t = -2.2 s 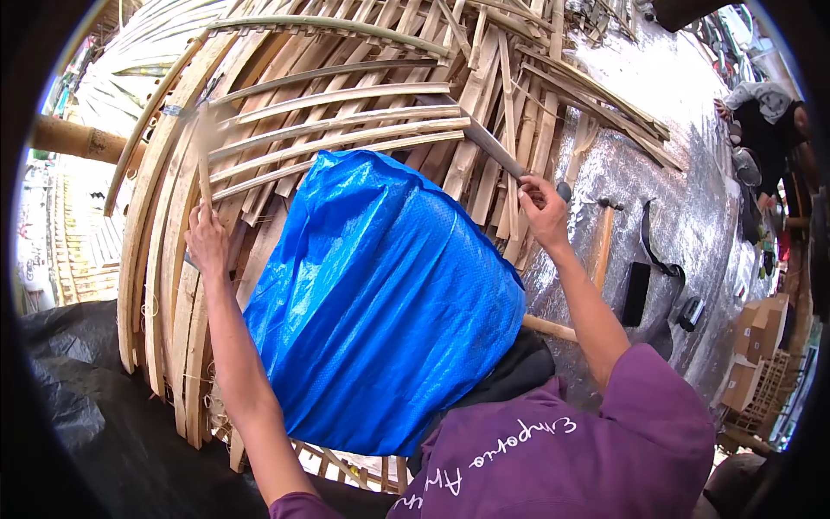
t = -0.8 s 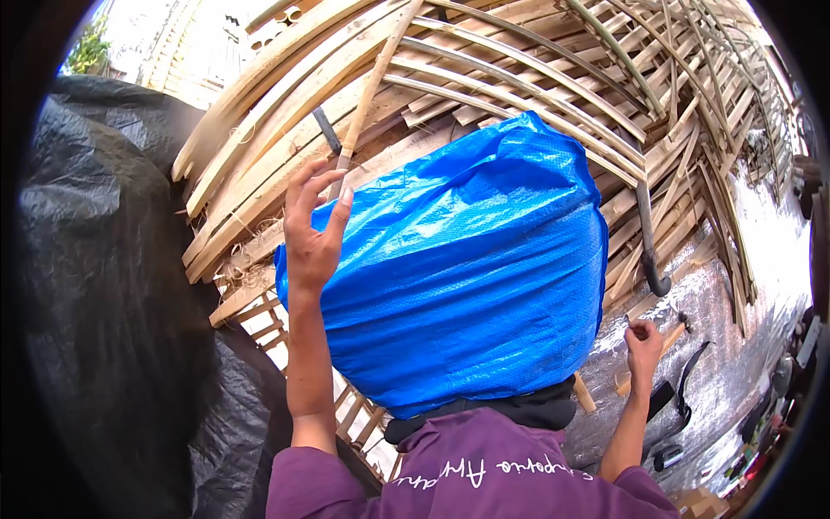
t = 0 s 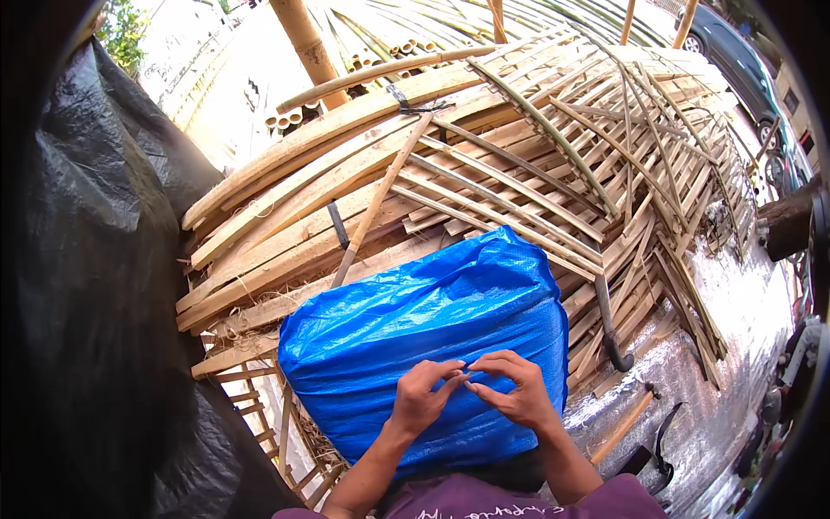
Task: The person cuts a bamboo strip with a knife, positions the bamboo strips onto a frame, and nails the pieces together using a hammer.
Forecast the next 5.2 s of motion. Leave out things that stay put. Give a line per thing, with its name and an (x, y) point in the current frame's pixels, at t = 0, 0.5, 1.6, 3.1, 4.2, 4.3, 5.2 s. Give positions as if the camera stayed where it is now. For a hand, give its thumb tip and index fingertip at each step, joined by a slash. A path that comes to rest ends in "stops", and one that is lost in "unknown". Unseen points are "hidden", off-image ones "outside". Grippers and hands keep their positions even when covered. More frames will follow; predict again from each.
ball-peen hammer with wooden handle: (625, 422) (625, 422) (625, 422) (436, 169) (401, 183) (396, 175) (405, 191)
flat bamboo cross strip: (377, 199) (377, 199) (392, 179) (386, 183) stops
small nail: (464, 376) hidden hidden (382, 183) stops
left hand: (461, 379)/(459, 363) (296, 352)/(290, 349) (396, 175)/(391, 173) (386, 178)/(382, 174) (387, 185)/(383, 182) stops
right hand: (476, 383)/(477, 369) (575, 366)/(581, 354) (611, 387)/(645, 368) (448, 193)/(451, 183) (414, 203)/(418, 194) (407, 197)/(410, 184) (415, 210)/(416, 197)

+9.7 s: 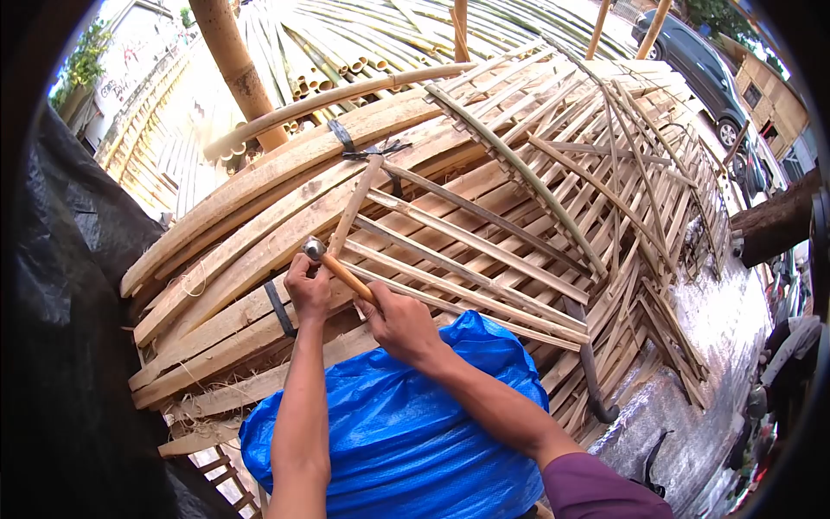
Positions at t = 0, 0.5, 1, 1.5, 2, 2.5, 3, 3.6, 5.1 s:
ball-peen hammer with wooden handle: (348, 278) (355, 276) (345, 282) (349, 277) (343, 281) (353, 277) (342, 280) (363, 266) (368, 280)
left hand: (330, 256)/(322, 264) (330, 260)/(325, 261) (332, 255)/(323, 257) (329, 257)/(323, 261) (330, 256)/(322, 255) (333, 256)/(323, 260) (330, 257)/(322, 256) (333, 256)/(326, 258) (340, 263)/(313, 233)

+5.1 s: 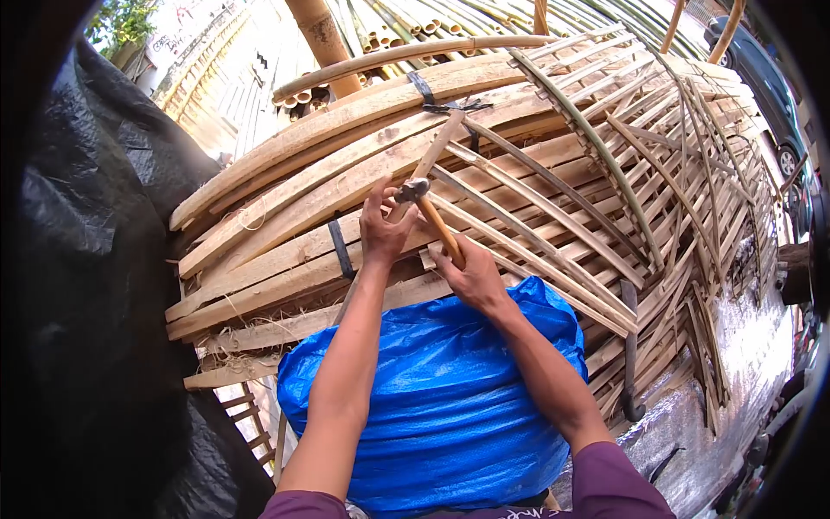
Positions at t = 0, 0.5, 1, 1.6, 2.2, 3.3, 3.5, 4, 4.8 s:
ball-peen hammer with wooden handle: (441, 228) (412, 335) (417, 339) (430, 360) (424, 400) (431, 358) (445, 294) (458, 270) (453, 277)
flat bamboo cross strip: (402, 205) (415, 218) (415, 218) (415, 218) (401, 222) (391, 223) (394, 217) (396, 214) (402, 204)
left hand: (411, 210)/(388, 177) (469, 246)/(454, 171) (464, 280)/(469, 206) (440, 257)/(428, 224) (389, 261)/(378, 241) (394, 220)/(389, 206) (396, 215)/(392, 206) (409, 212)/(399, 200) (402, 202)/(387, 192)
right hand: (436, 253)/(446, 254) (429, 337)/(438, 248) (431, 349)/(468, 253) (443, 371)/(430, 322) (448, 401)/(444, 387) (448, 365)/(448, 349) (457, 315)/(461, 301) (463, 300)/(467, 293) (460, 306)/(466, 294)

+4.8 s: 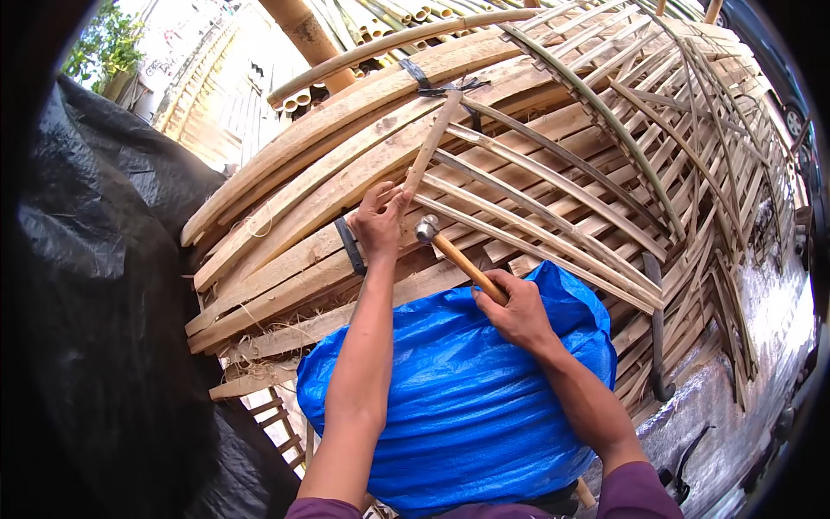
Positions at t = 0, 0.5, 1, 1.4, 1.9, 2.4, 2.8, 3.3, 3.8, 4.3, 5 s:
ball-peen hammer with wooden handle: (466, 265) (464, 265) (458, 255) (433, 207) (440, 214) (434, 220) (463, 217) (447, 214) (420, 209) stops
right hand: (475, 294)/(481, 281) (472, 295)/(480, 284) (468, 283)/(473, 275) (437, 235)/(440, 228) (445, 241)/(452, 235) (441, 246)/(444, 243) (460, 235)/(460, 244) (450, 242)/(456, 243) (431, 240)/(437, 232) stops

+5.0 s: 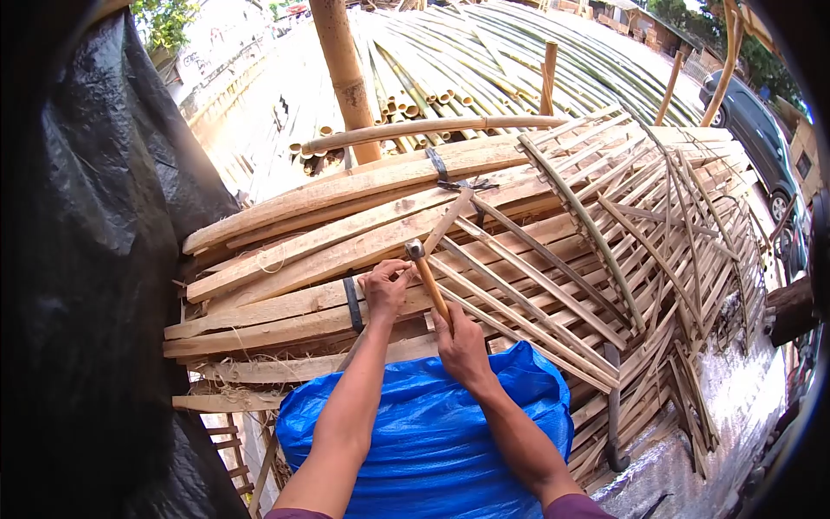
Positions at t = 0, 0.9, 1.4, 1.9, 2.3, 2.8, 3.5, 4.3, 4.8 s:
ball-peen hammer with wooden handle: (433, 288) (443, 281) (451, 291) (430, 288) (429, 289) (431, 293) (429, 291) (428, 288) (426, 283)
left hand: (417, 269)/(410, 268) (417, 269)/(407, 269) (418, 269)/(411, 268) (414, 272)/(409, 269) (415, 270)/(405, 263) (417, 269)/(400, 258) (419, 268)/(395, 256) (416, 267)/(391, 251) (418, 268)/(390, 252)

